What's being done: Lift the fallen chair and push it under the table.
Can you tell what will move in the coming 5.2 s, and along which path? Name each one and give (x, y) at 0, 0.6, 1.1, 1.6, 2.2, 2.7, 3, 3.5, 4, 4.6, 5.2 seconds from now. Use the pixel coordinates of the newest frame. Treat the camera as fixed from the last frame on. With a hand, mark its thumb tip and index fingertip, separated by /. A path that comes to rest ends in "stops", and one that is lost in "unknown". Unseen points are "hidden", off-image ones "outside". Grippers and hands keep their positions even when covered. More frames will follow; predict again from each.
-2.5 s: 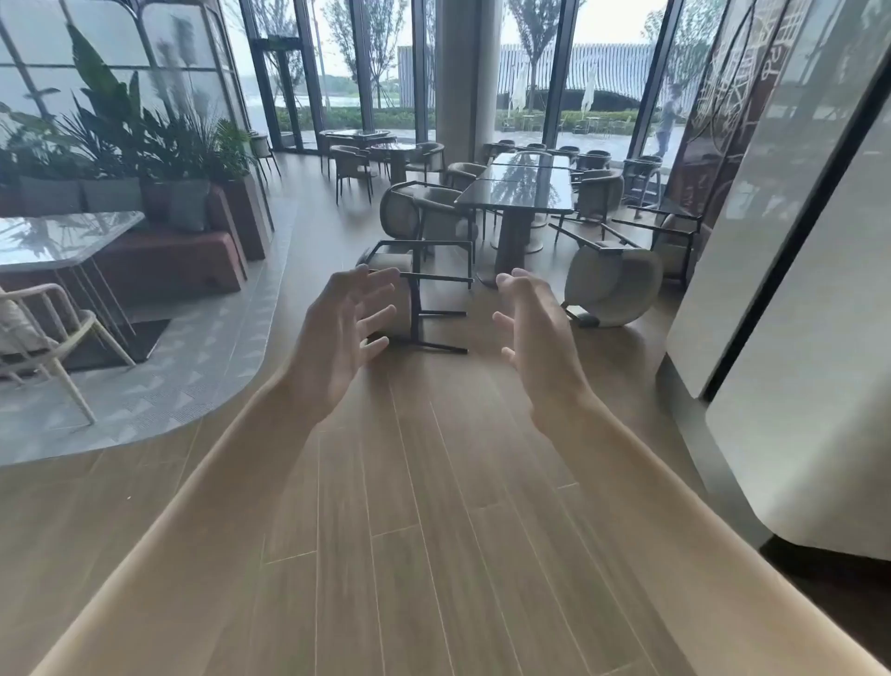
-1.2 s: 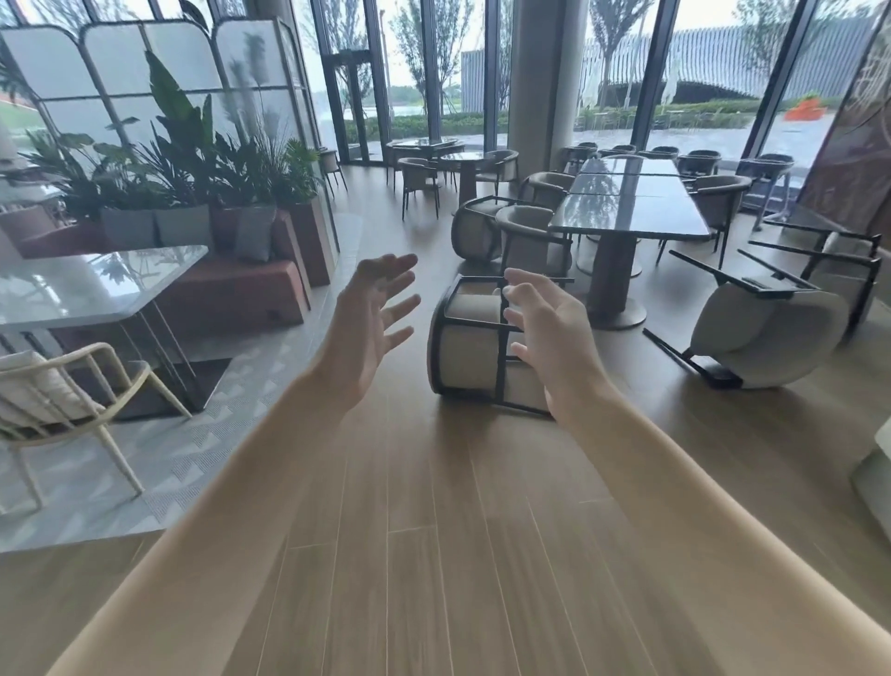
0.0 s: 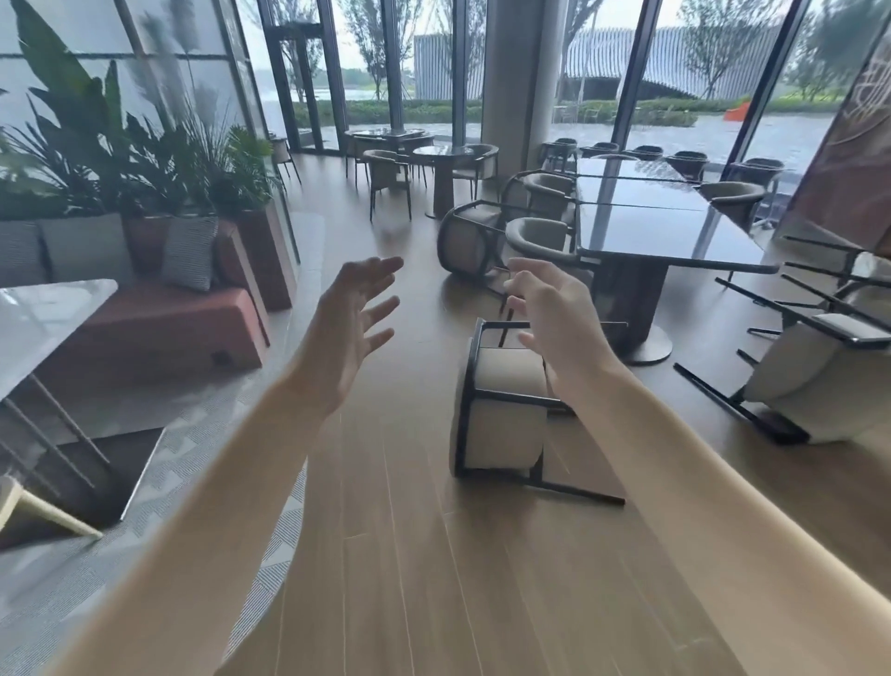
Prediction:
beige armchair with black frame: (512, 411) (512, 411) (512, 411) (512, 411) (512, 411) (512, 411) (512, 411) (512, 411) (512, 411) (525, 399) (540, 402)
left hand: (387, 264)/(409, 254) (431, 179)/(447, 182) (407, 185)/(423, 188) (415, 206)/(427, 208) (450, 246)/(457, 254) (451, 287)/(456, 293) (455, 318)/(458, 320) (463, 370)/(459, 366) (472, 387)/(454, 392) (476, 380)/(473, 391) (507, 370)/(498, 381)
right hand: (510, 280)/(498, 259) (490, 199)/(484, 193) (451, 204)/(449, 201) (444, 227)/(443, 225) (467, 248)/(466, 246) (473, 295)/(472, 291) (467, 331)/(472, 327) (456, 382)/(468, 380) (458, 409)/(473, 409) (449, 408)/(468, 410) (482, 392)/(495, 392)

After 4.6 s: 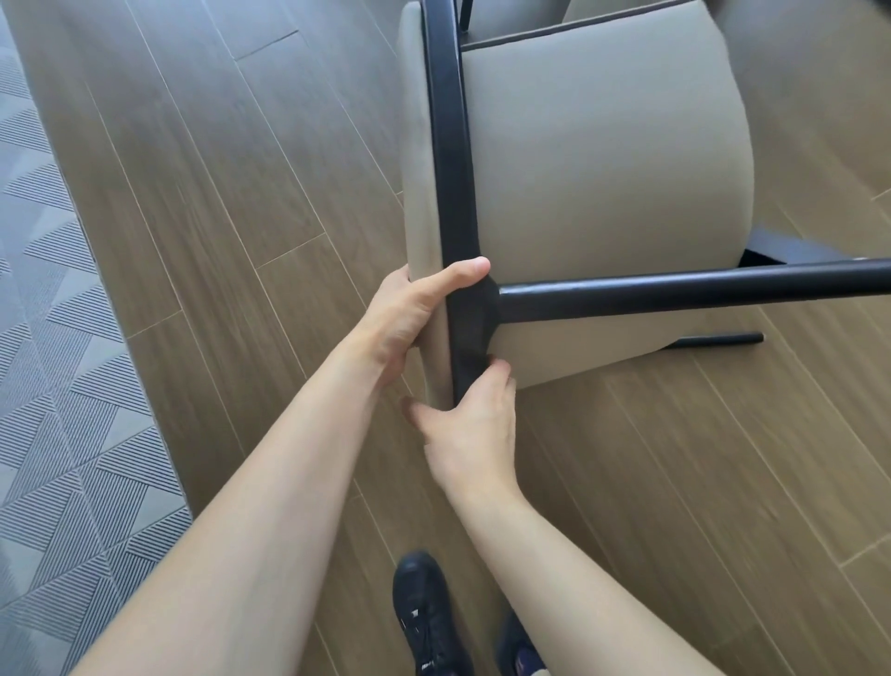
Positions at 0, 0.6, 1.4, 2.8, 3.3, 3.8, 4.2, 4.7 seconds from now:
beige armchair with black frame: (592, 188) (662, 194) outside outside outside outside outside outside
left hand: (493, 262)/(475, 278) (687, 211)/(603, 253) unknown
right hand: (406, 389)/(474, 359) (553, 358)/(600, 326) unknown

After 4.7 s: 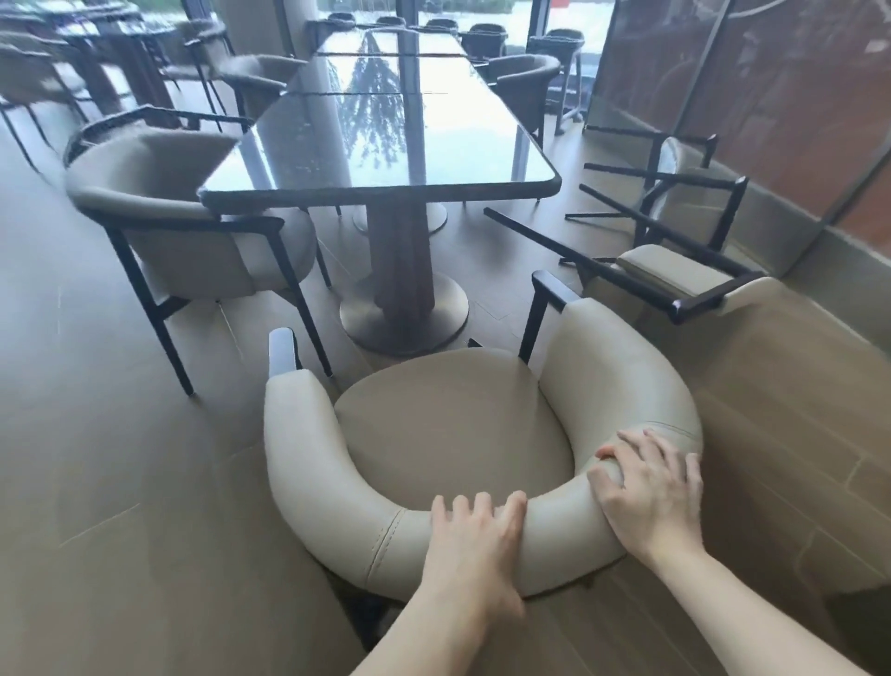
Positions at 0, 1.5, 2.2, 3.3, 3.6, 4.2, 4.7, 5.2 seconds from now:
beige armchair with black frame: (466, 446) (451, 430) (422, 380) (411, 328) (406, 323) (408, 323) (396, 329) (396, 329)
left hand: (510, 582)/(515, 494) (463, 567)/(453, 486) (362, 440)/(377, 384) (366, 333)/(381, 297) (359, 324)/(372, 291) (371, 308)/(380, 283) (386, 161)/(388, 148) (351, 98)/(352, 89)
right hand: (601, 466)/(593, 463) (565, 544)/(555, 470) (451, 436)/(458, 383) (433, 331)/(439, 297) (421, 324)/(429, 291) (424, 309)/(424, 290) (395, 170)/(395, 172) (394, 117)/(384, 111)

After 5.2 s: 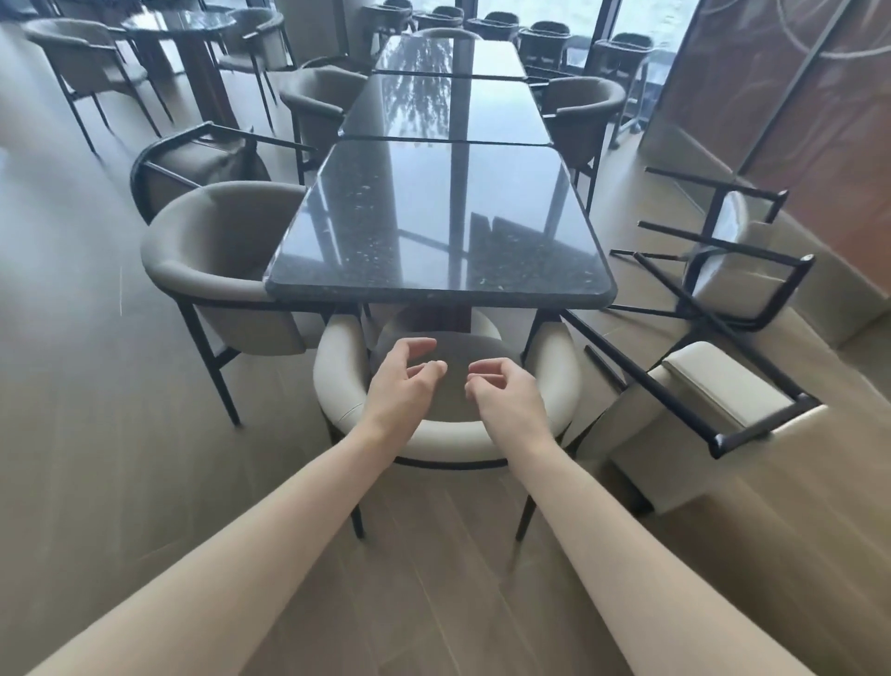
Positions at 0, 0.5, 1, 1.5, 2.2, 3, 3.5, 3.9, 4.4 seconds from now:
left hand: (438, 362)/(438, 341) (582, 419)/(586, 399) (846, 479)/(844, 466) outside outside outside outside outside (871, 247)/(857, 241)
right hand: (477, 383)/(467, 370) (630, 452)/(619, 442) outside outside outside outside outside outside (884, 295)/(855, 286)

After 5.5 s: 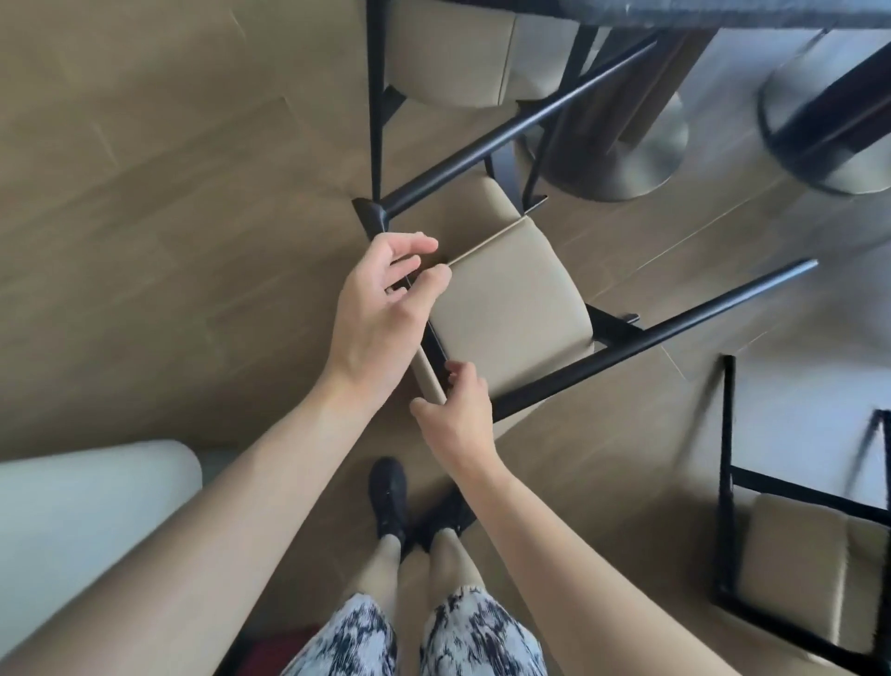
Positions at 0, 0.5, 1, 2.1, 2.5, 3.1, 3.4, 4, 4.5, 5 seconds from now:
beige armchair with black frame: (501, 300) (501, 300) (499, 304) (503, 312) (486, 339) (491, 366) (530, 363) (564, 324) (584, 315) (604, 319)
left hand: (442, 271)/(442, 247) (427, 335)/(403, 315) (443, 338)/(413, 339) (399, 333)/(434, 343) unknown
right hand: (420, 400)/(447, 364) (419, 400)/(454, 363) (419, 412)/(459, 391) (449, 423)/(462, 397) (413, 446)/(438, 412) (485, 436)/(538, 395) (613, 354)/(639, 293) (705, 252)/(805, 148) (780, 205)/(867, 127) (805, 222)/outside

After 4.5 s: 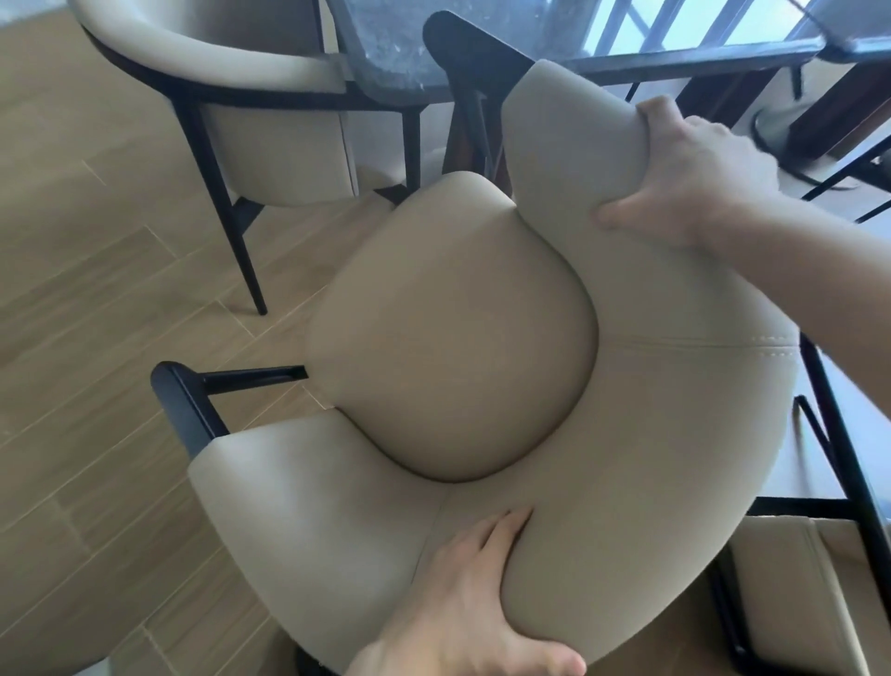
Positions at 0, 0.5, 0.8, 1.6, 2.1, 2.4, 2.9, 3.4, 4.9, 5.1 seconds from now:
beige armchair with black frame: (480, 376) (483, 377) (497, 369) (618, 309) (668, 302) (675, 297) (664, 307) (694, 303) (788, 304) (789, 305)
left hand: (582, 669)/(537, 491) outside/(517, 507) (561, 660)/(533, 492) (657, 543)/(630, 418) (701, 473)/(671, 378) (726, 494)/(704, 389) (754, 451)/(754, 351) (792, 431)/(787, 355) (779, 431)/(746, 365) (778, 435)/(747, 356)
right hand: (600, 218)/(645, 133) (626, 227)/(677, 146) (660, 228)/(732, 133) (748, 191)/(791, 144) (797, 203)/(842, 170) (805, 204)/(846, 172) (804, 209)/(841, 190) (818, 228)/(849, 217) (882, 409)/(811, 337) outside/(813, 321)

